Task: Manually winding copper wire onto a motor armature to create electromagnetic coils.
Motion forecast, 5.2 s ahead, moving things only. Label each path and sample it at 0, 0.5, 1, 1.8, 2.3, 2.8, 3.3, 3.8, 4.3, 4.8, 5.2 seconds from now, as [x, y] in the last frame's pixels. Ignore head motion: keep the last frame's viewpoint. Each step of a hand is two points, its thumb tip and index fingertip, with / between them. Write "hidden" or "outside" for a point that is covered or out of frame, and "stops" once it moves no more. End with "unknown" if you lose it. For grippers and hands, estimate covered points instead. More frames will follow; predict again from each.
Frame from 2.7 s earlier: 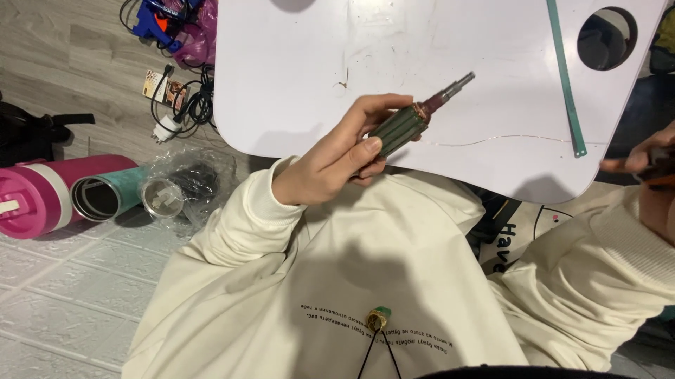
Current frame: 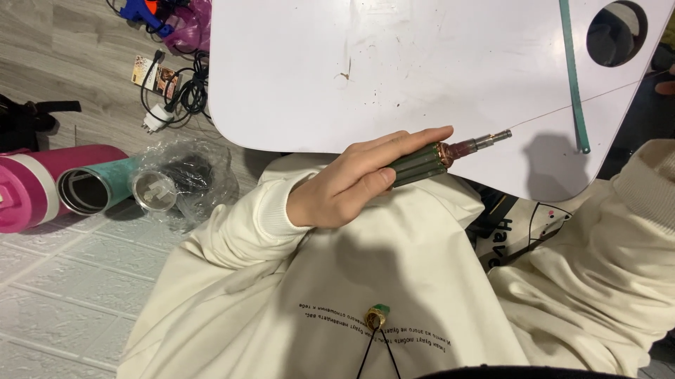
motor armature with metal shaft: [430, 160] [419, 156] [399, 136] [353, 108] [380, 109] [384, 110] [395, 109] [374, 176] [390, 136] [372, 114] [372, 119]
copper wire bundle on grey holder: hidden hidden [666, 99] [521, 75] [476, 103] stops
left hand: [391, 176]/[443, 130] [406, 160]/[434, 142] [396, 145]/[415, 125] [356, 113]/[369, 94] [377, 116]/[394, 88] [380, 119]/[396, 86] [385, 118]/[402, 98] [372, 181]/[386, 170] [385, 135]/[409, 118] [355, 105]/[385, 90] [356, 107]/[387, 94]

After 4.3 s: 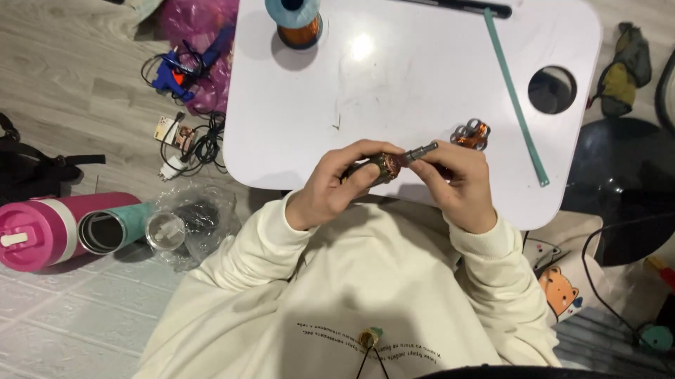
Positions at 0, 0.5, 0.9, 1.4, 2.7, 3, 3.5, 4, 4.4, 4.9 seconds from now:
motor armature with metal shaft: [385, 166] [368, 147] [368, 152] [396, 190] [378, 147] [379, 143] [377, 143] [377, 142] [382, 142] [384, 141]
left hand: [380, 166]/[401, 149] [351, 141]/[378, 126] [352, 143]/[380, 130] [386, 190]/[383, 165] [390, 154]/[373, 134] [390, 151]/[373, 131] [387, 152]/[371, 130] [379, 148]/[369, 131] [379, 147]/[371, 132] [374, 141]/[373, 128]
right hand: [410, 157]/[409, 170] [413, 152]/[406, 168] [412, 153]/[405, 169] [403, 161]/[400, 171] [405, 148]/[397, 157] [402, 152]/[395, 158] stops

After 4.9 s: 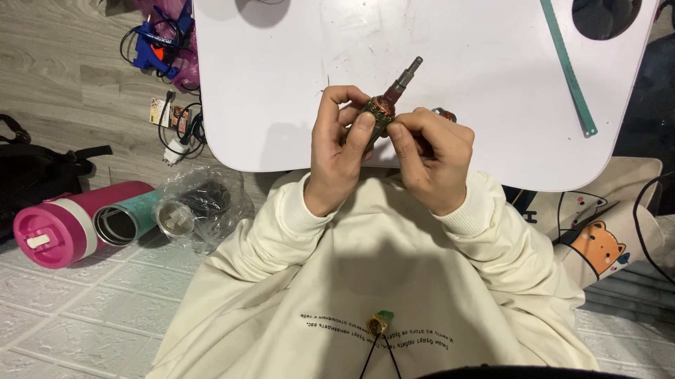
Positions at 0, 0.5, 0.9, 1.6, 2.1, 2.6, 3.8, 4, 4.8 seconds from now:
motor armature with metal shaft: [378, 113] [375, 117] [375, 108] [380, 105] [375, 103] [376, 102] [373, 91] stops
left hand: [365, 114]/[366, 98] [360, 105]/[371, 94] [375, 112]/[377, 94] [370, 106]/[386, 95] [365, 99]/[386, 95] [367, 101]/[385, 93] [374, 99]/[386, 69] stops
right hand: [394, 121]/[388, 136] [389, 116]/[389, 135] [384, 115]/[387, 136] [388, 111]/[386, 128] [386, 104]/[383, 121] [383, 106]/[380, 123] [390, 93]/[386, 110] [390, 96]/[385, 115] [388, 100]/[384, 116]

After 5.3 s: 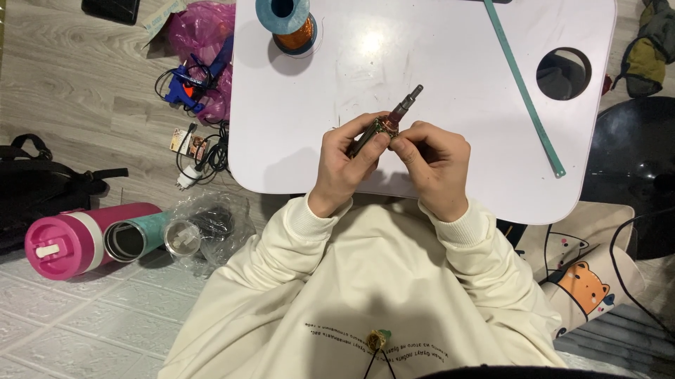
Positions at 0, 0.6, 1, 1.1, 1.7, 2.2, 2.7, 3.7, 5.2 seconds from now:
motor armature with metal shaft: [380, 130] [383, 138] [381, 141] [380, 141] [381, 146] [384, 147] [389, 145] [383, 148] [387, 153]
left hand: [382, 135]/[393, 118] [371, 125]/[402, 124] [368, 123]/[403, 124] [367, 124]/[402, 125] [367, 130]/[404, 131] [368, 133]/[403, 136] [376, 136]/[394, 126] [370, 141]/[401, 134] [375, 140]/[394, 135]
right hand: [394, 136]/[390, 149] [398, 136]/[401, 135] [400, 141]/[403, 137] [400, 143]/[403, 139] [408, 141]/[408, 142] [410, 146]/[410, 147] [403, 143]/[407, 144] [402, 154]/[403, 156] [406, 153]/[405, 155]

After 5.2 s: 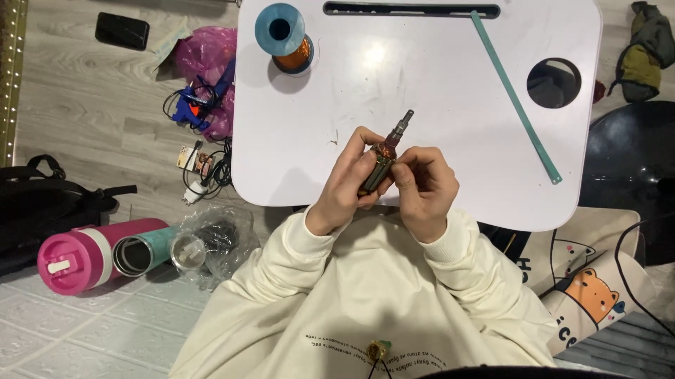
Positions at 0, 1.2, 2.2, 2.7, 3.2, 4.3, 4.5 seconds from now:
motor armature with metal shaft: [381, 163] [377, 145] [376, 151] [378, 154] [378, 149] [369, 129] [368, 131]
left hand: [368, 151]/[387, 145] [375, 151]/[389, 133] [362, 140]/[392, 133] [367, 143]/[397, 138] [374, 151]/[397, 133] [378, 133]/[384, 115] [376, 132]/[382, 119]
right hand: [399, 163]/[398, 165] [390, 150]/[391, 154] [393, 153]/[394, 150] [396, 151]/[394, 152] [399, 150]/[396, 150] [389, 133]/[388, 141] [389, 135]/[388, 141]

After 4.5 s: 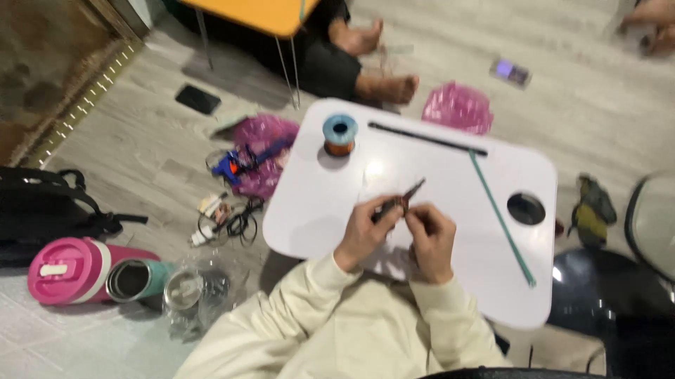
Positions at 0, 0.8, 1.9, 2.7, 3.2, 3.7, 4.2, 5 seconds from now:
left hand: [401, 207]/[404, 201] [392, 216]/[405, 206] [397, 218]/[408, 206] [396, 218]/[405, 205] [393, 219]/[404, 208] [401, 215]/[411, 198] [401, 217]/[410, 192] [395, 222]/[409, 197]
right hand: [407, 213]/[406, 218] [405, 218]/[404, 227] [411, 222]/[406, 232] [407, 221]/[404, 232] [407, 222]/[405, 231] stops

